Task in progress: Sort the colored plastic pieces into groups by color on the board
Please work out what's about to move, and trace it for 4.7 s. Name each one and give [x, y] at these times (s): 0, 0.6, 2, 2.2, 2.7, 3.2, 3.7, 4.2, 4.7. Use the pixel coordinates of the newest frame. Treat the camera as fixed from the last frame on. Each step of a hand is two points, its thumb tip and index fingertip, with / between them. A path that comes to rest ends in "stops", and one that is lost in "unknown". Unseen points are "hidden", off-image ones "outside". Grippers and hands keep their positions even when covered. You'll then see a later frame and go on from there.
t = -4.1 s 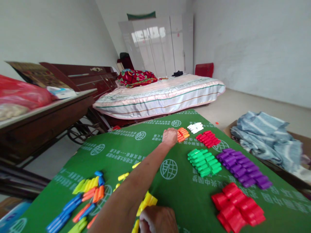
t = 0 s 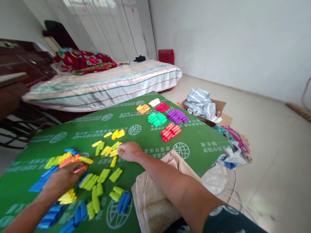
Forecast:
orange plastic pieces: [66, 162] [66, 162] [63, 174] [64, 173] [64, 171] [71, 159] [108, 144] [135, 133] [135, 131]
right hand: [120, 153]/[118, 154] [120, 153]/[118, 155] [120, 164]/[122, 166] [120, 164]/[123, 166] [120, 164]/[123, 167] [120, 164]/[122, 166] [119, 161]/[119, 166] [121, 160]/[117, 163] [121, 160]/[117, 165]

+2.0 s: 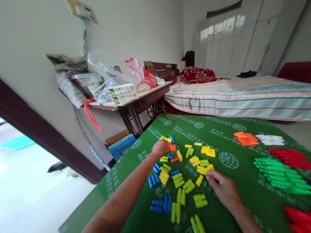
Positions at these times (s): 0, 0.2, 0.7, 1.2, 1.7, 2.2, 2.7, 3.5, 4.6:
orange plastic pieces: [169, 145] [169, 145] [169, 143] [182, 143] [209, 150] [234, 155] [233, 152] [244, 133] hidden
left hand: [170, 147]/[168, 145] [172, 148]/[169, 145] [172, 144]/[170, 142] [184, 140]/[183, 142] [211, 151]/[208, 152] [236, 157]/[231, 156] [231, 156]/[228, 153] [245, 137]/[241, 133] [222, 137]/[220, 136]
right hand: [207, 176]/[205, 178] [207, 177]/[206, 179] [207, 177]/[205, 179] [207, 176]/[205, 178] [207, 173]/[204, 176] [209, 173]/[204, 172] [209, 173]/[204, 174] stops

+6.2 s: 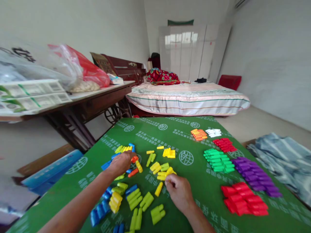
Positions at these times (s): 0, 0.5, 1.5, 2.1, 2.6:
pair of orange plastic pieces: [134, 160] [135, 158] [167, 137] [196, 129] [198, 132]

